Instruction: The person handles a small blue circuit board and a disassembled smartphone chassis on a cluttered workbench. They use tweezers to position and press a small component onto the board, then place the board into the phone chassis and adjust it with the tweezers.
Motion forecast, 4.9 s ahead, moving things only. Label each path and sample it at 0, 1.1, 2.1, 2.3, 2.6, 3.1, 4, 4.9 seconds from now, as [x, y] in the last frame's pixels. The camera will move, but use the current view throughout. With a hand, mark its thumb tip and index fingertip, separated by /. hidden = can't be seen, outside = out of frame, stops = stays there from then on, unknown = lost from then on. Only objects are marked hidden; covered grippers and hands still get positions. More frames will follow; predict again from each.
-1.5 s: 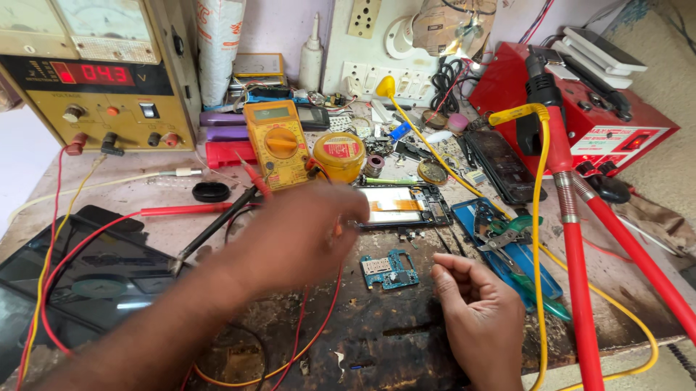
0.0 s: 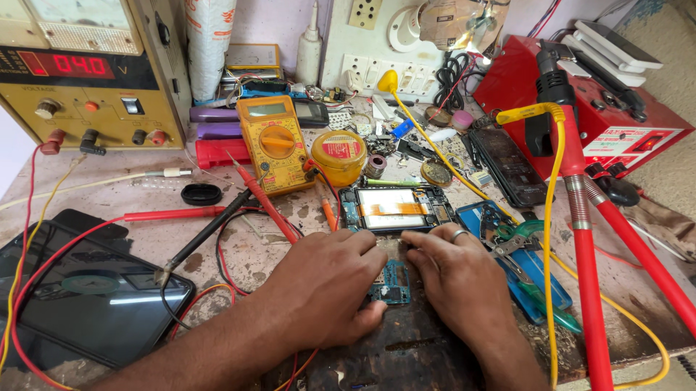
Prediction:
small blue circuit board: [389, 282] [390, 267] [384, 268] [381, 269] [382, 269] [380, 269] [369, 274] [373, 271]
left hand: [380, 311]/[372, 270] [375, 293]/[394, 240] [371, 294]/[401, 215] [370, 293]/[401, 215] [369, 292]/[400, 213] [368, 292]/[399, 214] [375, 297]/[389, 206] [373, 290]/[384, 214]
right hand: [413, 254]/[409, 237] [413, 271]/[408, 262] [406, 266]/[406, 261] [405, 270]/[406, 264] [405, 269]/[404, 264] [406, 268]/[404, 263] [406, 282]/[398, 264] [414, 282]/[397, 270]

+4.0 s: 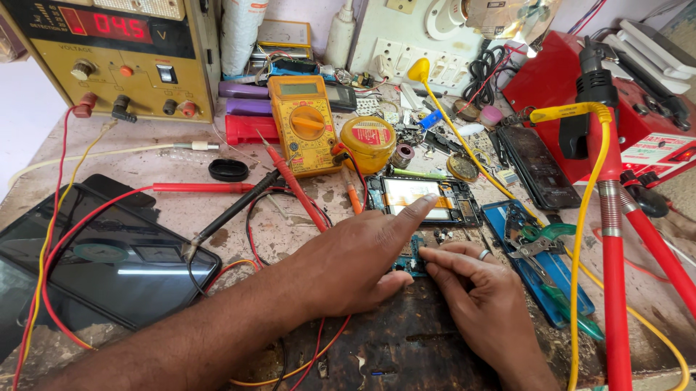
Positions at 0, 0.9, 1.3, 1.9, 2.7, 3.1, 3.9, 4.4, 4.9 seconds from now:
small blue circuit board: [409, 257] [411, 256] [412, 257] [409, 257] [412, 257] [410, 256] [404, 253] [411, 253] [420, 266]
left hand: [403, 283]/[425, 192] [400, 276]/[418, 200] [402, 283]/[416, 197] [398, 285]/[410, 198] [414, 282]/[421, 205] [415, 280]/[415, 205] [411, 278]/[403, 210] [409, 276]/[409, 214] [411, 292]/[423, 223]
right hand: [432, 271]/[425, 252] [442, 272]/[424, 258] [444, 269]/[423, 253] [443, 272]/[426, 251] [446, 268]/[430, 254] [446, 263]/[429, 254] [441, 270]/[424, 247] [451, 265]/[430, 249] [480, 250]/[480, 237]

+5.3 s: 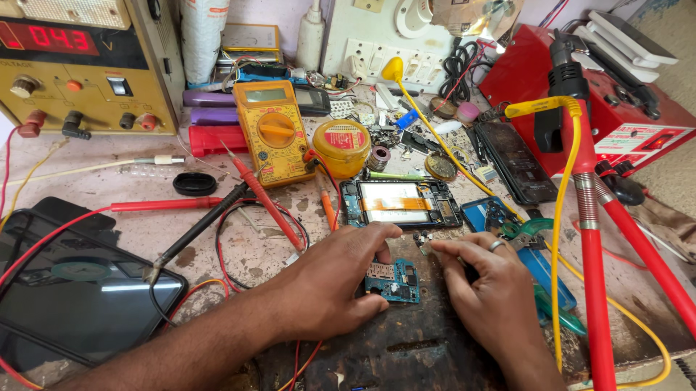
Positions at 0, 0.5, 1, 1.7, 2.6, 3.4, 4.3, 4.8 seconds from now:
left hand: [380, 305]/[396, 233] [381, 308]/[400, 227] [382, 309]/[396, 227] [380, 304]/[402, 222] stops
right hand: [444, 257]/[437, 243] [458, 254]/[455, 240] [448, 242]/[443, 230] [440, 242]/[437, 229] [449, 263]/[451, 252] [441, 264]/[435, 244] [430, 270]/[429, 247] [439, 247]/[440, 237]

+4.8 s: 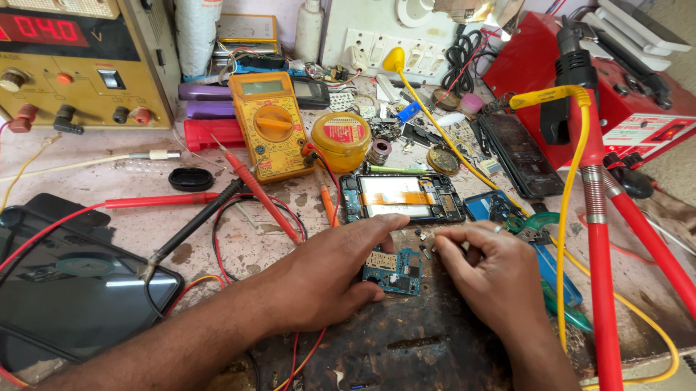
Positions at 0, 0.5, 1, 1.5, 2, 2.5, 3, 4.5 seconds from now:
small blue circuit board: [393, 270] [392, 270] [392, 271] [390, 270] [387, 271] [387, 276] [386, 274] [398, 248]
tiny camera module with flex connector: [421, 234] [413, 226] [446, 227] [453, 230] [424, 244] [419, 249] [419, 251] [425, 248]
left hand: [377, 297]/[403, 215] [377, 298]/[404, 214] [374, 295]/[403, 215] [377, 298]/[403, 216] [373, 297]/[400, 220] [374, 298]/[398, 219] [372, 298]/[397, 219] [382, 233]/[380, 248]
right hand: [440, 240]/[441, 231] [415, 231]/[420, 221] [460, 231]/[453, 207] [462, 239]/[449, 219] [441, 250]/[432, 232] [428, 263]/[424, 245] [432, 260]/[425, 242] [433, 257]/[429, 242]

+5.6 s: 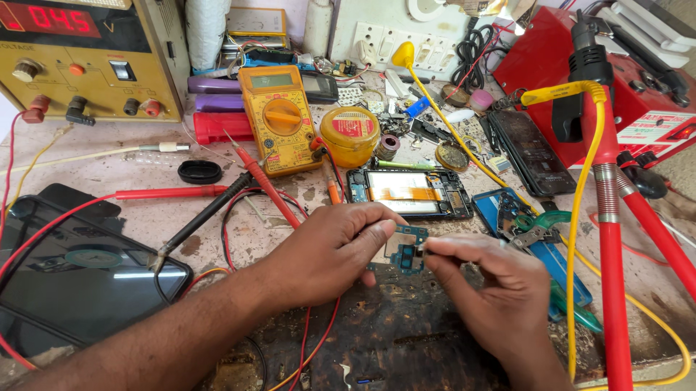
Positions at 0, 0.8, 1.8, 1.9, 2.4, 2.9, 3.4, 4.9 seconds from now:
small blue circuit board: [398, 249] [400, 251] [397, 251] [397, 251] [400, 251] [396, 253] [400, 249] [386, 261]
tiny camera module with flex connector: [422, 249] [409, 255] [405, 259] [406, 259] [407, 257] [407, 259] hidden hidden
left hand: [394, 224]/[404, 232] [398, 232]/[412, 238] [398, 259]/[404, 238] [396, 261]/[401, 241] [392, 260]/[407, 243] [399, 261]/[403, 242] [402, 261]/[412, 247] [395, 209]/[419, 209]
right hand: [432, 261]/[435, 242] [421, 271]/[415, 247] [419, 277]/[412, 252] [418, 278]/[411, 253] [421, 275]/[414, 250] [419, 279]/[412, 253] [431, 276]/[439, 242] [420, 279]/[422, 261]

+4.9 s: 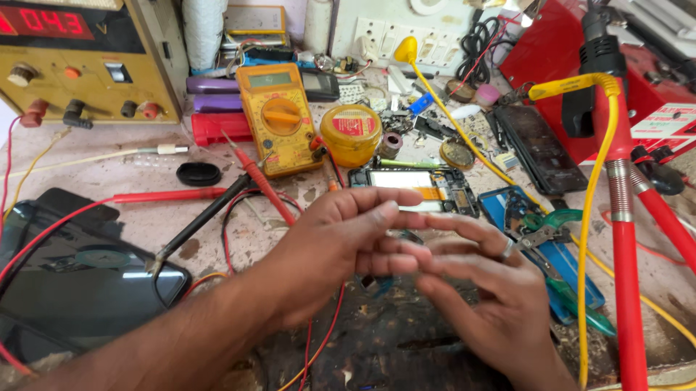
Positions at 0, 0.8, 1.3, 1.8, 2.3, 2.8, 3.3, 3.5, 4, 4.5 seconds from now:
small blue circuit board: [387, 264] [373, 279] [396, 238] [371, 201] [367, 195] [377, 208] [401, 214] [396, 222] [397, 235] [404, 242]
tiny camera module with flex connector: hidden outside outside outside outside [425, 218] [449, 215] [445, 220] [417, 232] [422, 228]
left hand: [396, 211]/[422, 210] [395, 216]/[408, 206] [406, 255]/[424, 212] [371, 204]/[384, 183] [366, 193]/[381, 182] [385, 209]/[399, 197] [387, 224]/[389, 187] [389, 229]/[394, 185] [396, 214]/[403, 202] [400, 240]/[420, 199]
right hand: [422, 283]/[424, 264] [401, 282]/[396, 263] [424, 247]/[430, 225] outside outside/[331, 379] [440, 237]/[433, 220] [467, 224]/[458, 209] [445, 235]/[459, 211] [424, 247]/[428, 226] [427, 250]/[430, 226]

